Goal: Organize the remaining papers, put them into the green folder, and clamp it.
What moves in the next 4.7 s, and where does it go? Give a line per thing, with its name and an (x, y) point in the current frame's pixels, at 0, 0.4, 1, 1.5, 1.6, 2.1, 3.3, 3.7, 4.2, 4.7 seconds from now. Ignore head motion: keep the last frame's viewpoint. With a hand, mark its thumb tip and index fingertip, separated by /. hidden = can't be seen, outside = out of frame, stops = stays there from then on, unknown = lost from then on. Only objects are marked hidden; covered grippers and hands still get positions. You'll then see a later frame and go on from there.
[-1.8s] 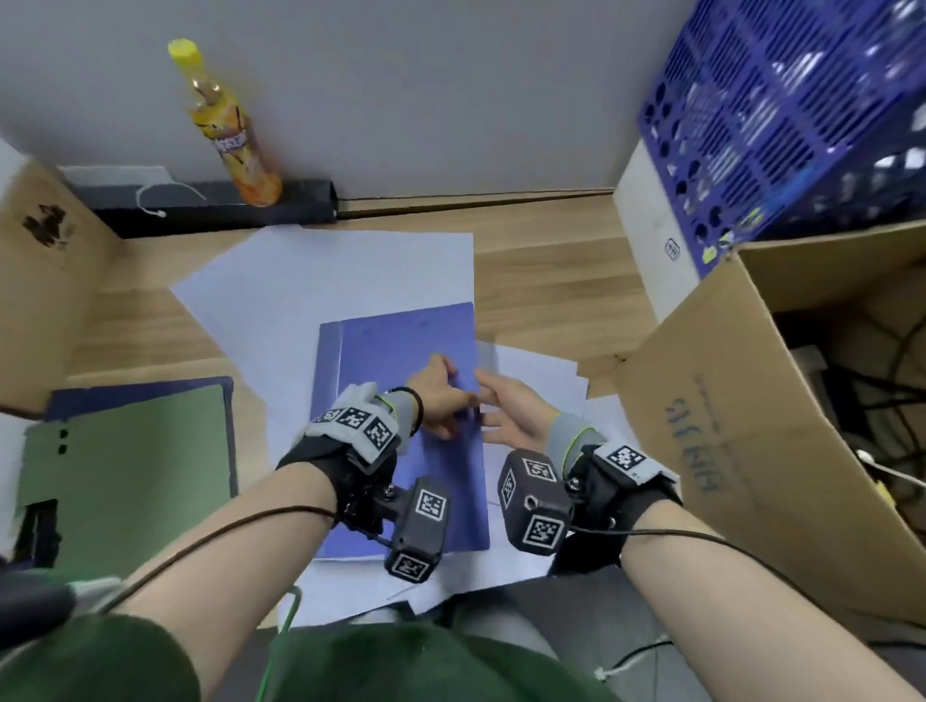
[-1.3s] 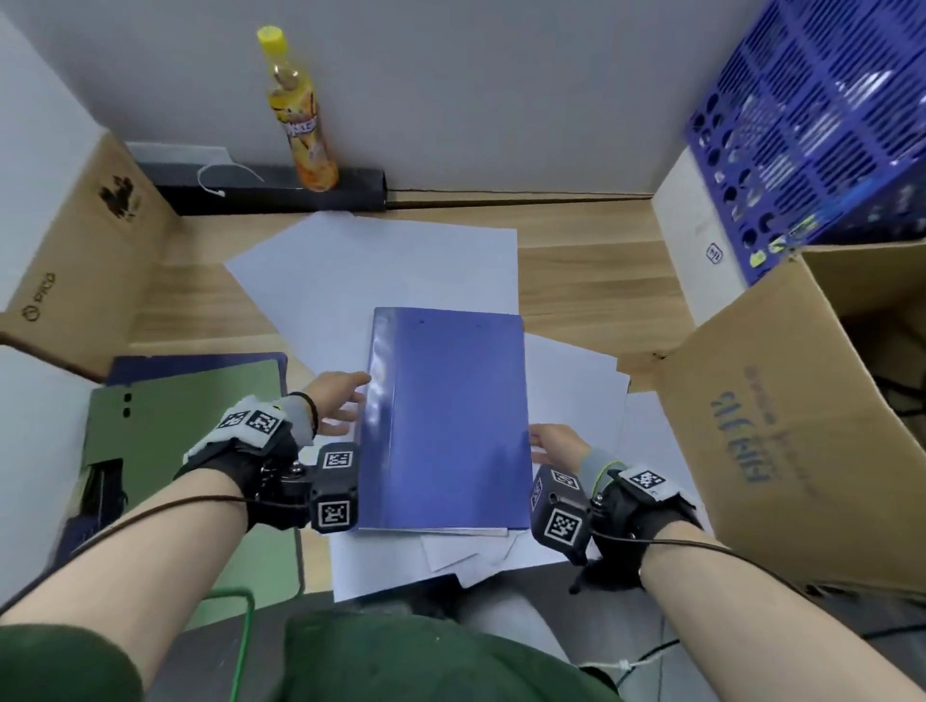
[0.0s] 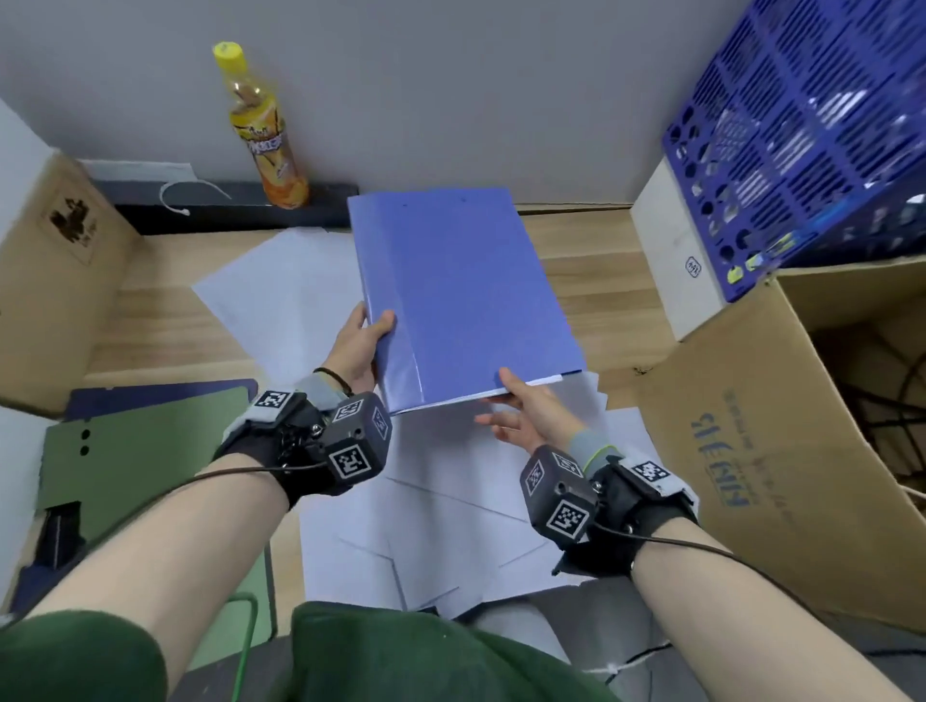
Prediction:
blue folder: (459, 297) (539, 280) (599, 264) (593, 275) stops
stack of white papers: (449, 485) (449, 485) (449, 485) (449, 485) (466, 439) (441, 462) (451, 480) (416, 466) (336, 387) (358, 339)
left hand: (393, 317)/(391, 304) (481, 291)/(471, 281) (538, 304)/(534, 274) (452, 313)/(451, 299) (419, 336)/(413, 326) (362, 406)/(352, 372) (382, 451)/(377, 431) (340, 445)/(328, 429) (215, 388)/(188, 399) (299, 388)/(296, 375)
right hand: (496, 370)/(495, 383) (559, 359)/(553, 373) (596, 351)/(587, 356) (567, 379)/(568, 370) (557, 390)/(557, 382) (501, 442)/(495, 434) (515, 479)/(518, 471) (480, 445)/(480, 440) (418, 371)/(432, 360) (396, 357)/(400, 374)

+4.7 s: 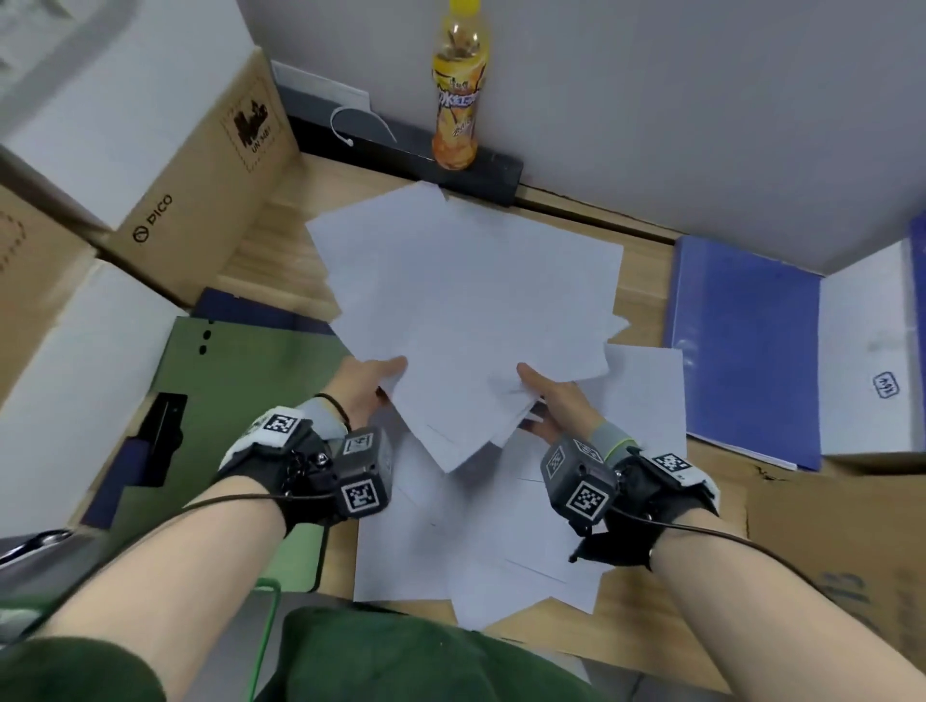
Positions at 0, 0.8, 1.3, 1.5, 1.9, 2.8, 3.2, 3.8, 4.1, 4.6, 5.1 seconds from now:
stack of white papers: (470, 326) (460, 400) (506, 426) (478, 419) (426, 451) (634, 420) (581, 461) (568, 450) (540, 457) (552, 465) (513, 467)
left hand: (408, 364)/(407, 348) (362, 371)/(365, 336) (411, 395)/(424, 352) (392, 316)/(386, 296) (393, 387)/(400, 355) (527, 382)/(493, 356) (434, 331)/(407, 313) (406, 439)/(407, 431) (390, 439)/(394, 422) (450, 399)/(444, 393) (414, 446)/(419, 424)
right hand: (513, 369)/(509, 386) (541, 406)/(550, 426) (598, 379)/(617, 343) (576, 366)/(609, 343) (501, 395)/(503, 329) (728, 427)/(730, 428) (658, 426)/(653, 427) (652, 438)/(653, 435) (621, 459)/(626, 452) (651, 515)/(645, 516) (603, 502)/(619, 489)

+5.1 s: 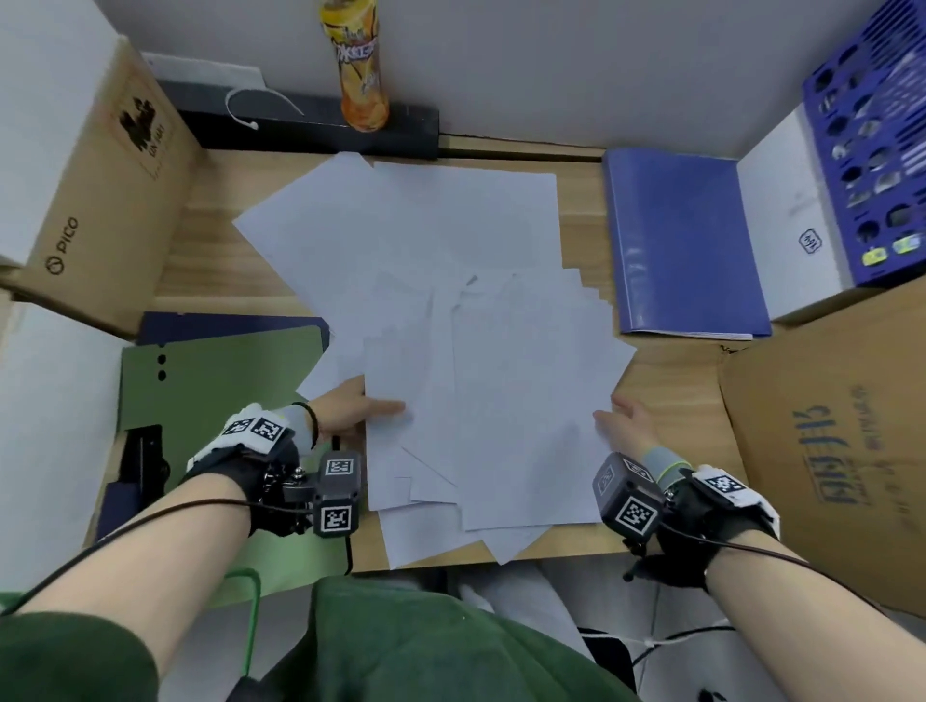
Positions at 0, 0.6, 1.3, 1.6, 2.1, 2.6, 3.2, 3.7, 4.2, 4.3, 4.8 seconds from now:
stack of white papers: (506, 402) (514, 398) (476, 359) (468, 360) (489, 365) (514, 377) (505, 381) (485, 332) (521, 99) (501, 93) (493, 8)
left hand: (408, 410)/(406, 390) (418, 373)/(401, 370) (361, 320)/(361, 300) (355, 388)/(369, 345) (390, 337)/(389, 339) (439, 334)/(433, 330) (453, 379)/(454, 368) (417, 388)/(418, 361) (407, 143)/(399, 164) (354, 137)/(359, 144) (345, 137)/(356, 100)
right hand: (595, 413)/(606, 399) (593, 424)/(596, 410) (581, 391)/(578, 377) (567, 390)/(567, 388) (591, 417)/(580, 404) (586, 426)/(588, 427) (560, 418)/(565, 425) (541, 387)/(543, 378) (547, 279)/(547, 258) (542, 270)/(544, 255) (516, 205)/(517, 172)

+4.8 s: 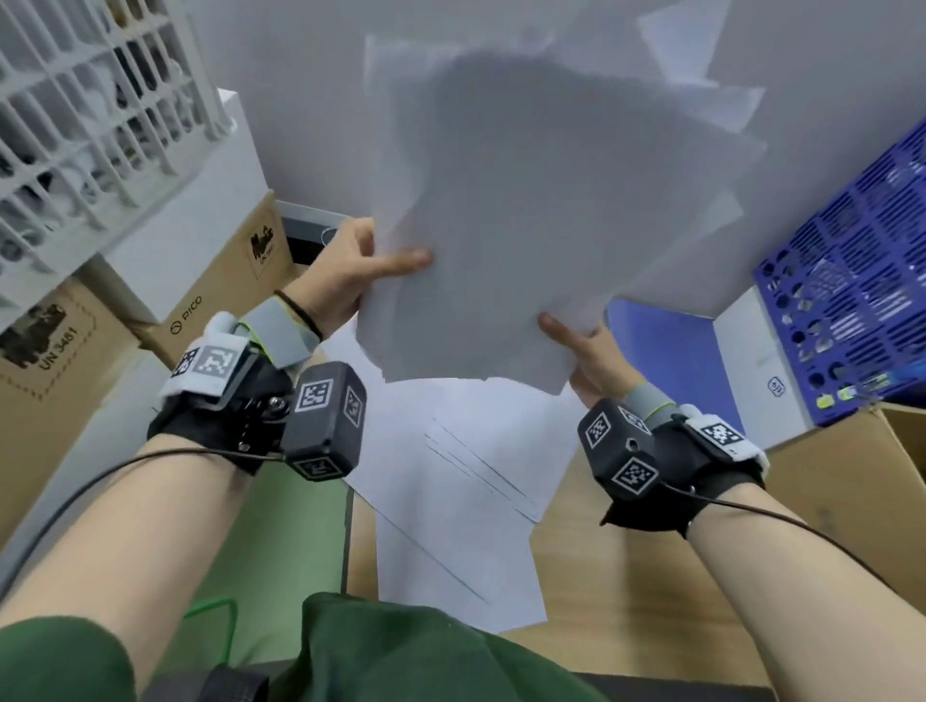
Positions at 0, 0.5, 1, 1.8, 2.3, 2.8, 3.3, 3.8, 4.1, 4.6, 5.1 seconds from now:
stack of white papers: (528, 210) (532, 319) (524, 365) (544, 384) (493, 435) (446, 444) (531, 392) (550, 300) (532, 360) (509, 363) (502, 353)
left hand: (436, 264)/(443, 246) (465, 359)/(457, 319) (471, 361)/(469, 343) (401, 351)/(404, 345) (407, 380)/(420, 367) (408, 387)/(428, 378) (481, 396)/(478, 388) (496, 323)/(490, 284) (486, 367)/(481, 340) (449, 383)/(452, 354) (427, 371)/(434, 345)
right hand: (533, 320)/(535, 301) (544, 360)/(552, 336) (573, 384)/(580, 351) (603, 394)/(603, 387) (562, 422)/(554, 412) (491, 409)/(487, 405) (580, 382)/(587, 358) (593, 332)/(594, 308) (581, 368)/(584, 346) (582, 379)/(570, 352) (583, 365)/(583, 331)

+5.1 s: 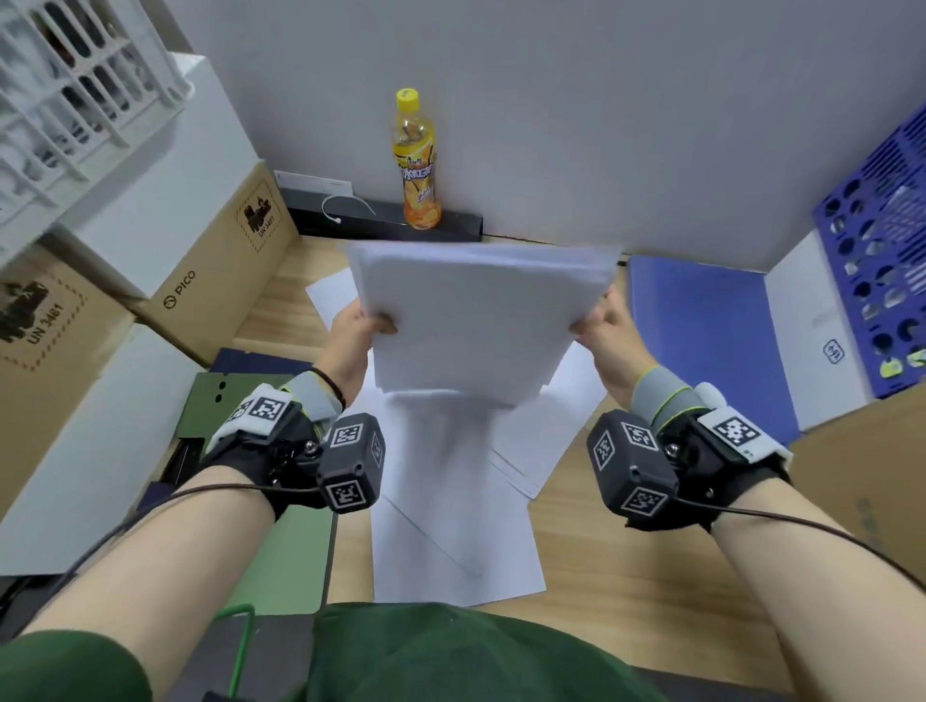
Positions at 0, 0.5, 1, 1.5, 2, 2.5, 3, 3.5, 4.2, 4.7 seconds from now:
stack of white papers: (477, 318) (467, 330) (468, 343) (499, 402) (497, 341) (493, 365) (503, 266) (462, 272) (454, 332) (371, 478)
green folder with black interior: (268, 528) (268, 528) (268, 528) (268, 528) (268, 528) (268, 528) (268, 528) (268, 528) (268, 528) (191, 493)
left hand: (394, 339)/(402, 311) (415, 359)/(415, 323) (396, 309)/(376, 282) (456, 351)/(447, 349) (433, 330)/(421, 320) (411, 371)/(408, 348) (429, 319)/(400, 316) (432, 313)/(427, 287) (376, 335)/(388, 334) (211, 482)/(204, 462)
right hand: (573, 329)/(574, 290) (546, 360)/(549, 308) (545, 328)/(534, 321) (573, 371)/(568, 376) (584, 346)/(580, 332) (586, 373)/(586, 359) (578, 327)/(574, 320) (553, 336)/(547, 319) (516, 344)/(508, 353) (425, 455)/(417, 459)

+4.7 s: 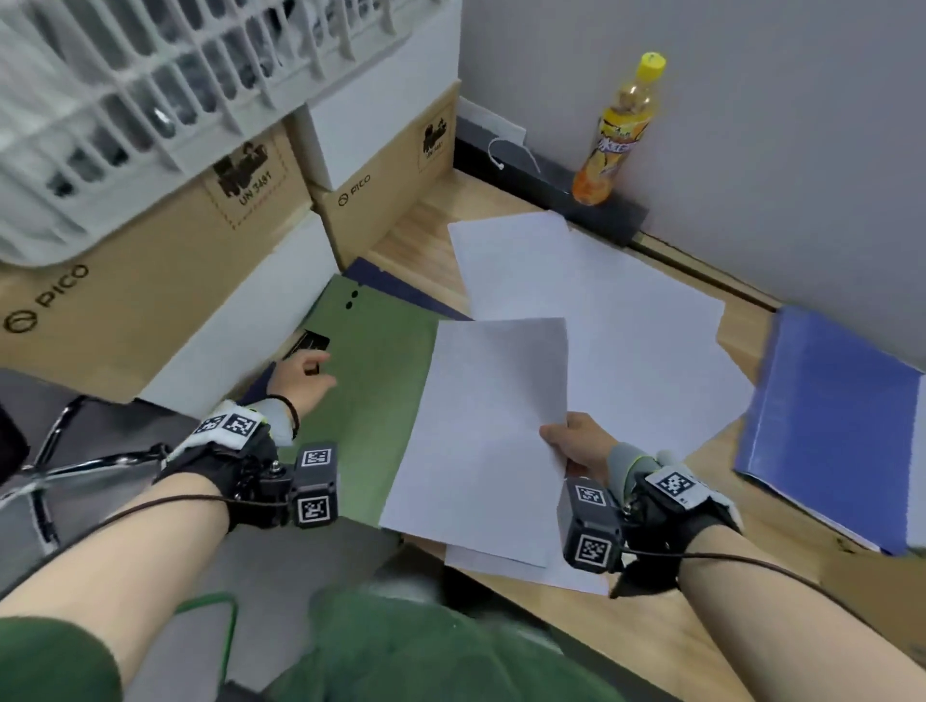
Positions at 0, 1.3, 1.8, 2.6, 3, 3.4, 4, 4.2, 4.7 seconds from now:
stack of white papers: (485, 434) (455, 442) (470, 427) (746, 427) (741, 449) (736, 454) (786, 429) (839, 408) (733, 309)
green folder with black interior: (362, 398) (365, 384) (372, 350) (682, 401) (737, 477) (765, 489) (820, 551) (728, 513) (580, 450)
left hand: (334, 381)/(328, 359) (346, 376)/(341, 372) (335, 324)/(342, 319) (554, 300)/(559, 299) (678, 436)/(645, 378) (714, 459)/(675, 390) (666, 352)/(675, 307) (582, 296)/(602, 263) (479, 297)/(477, 264)
right hand: (545, 434)/(534, 434) (513, 437)/(503, 436) (528, 431)/(515, 425) (736, 449)/(738, 456) (732, 456)/(720, 442) (715, 439)/(702, 440) (766, 445)/(770, 446) (862, 422)/(858, 423) (775, 325)/(766, 317)

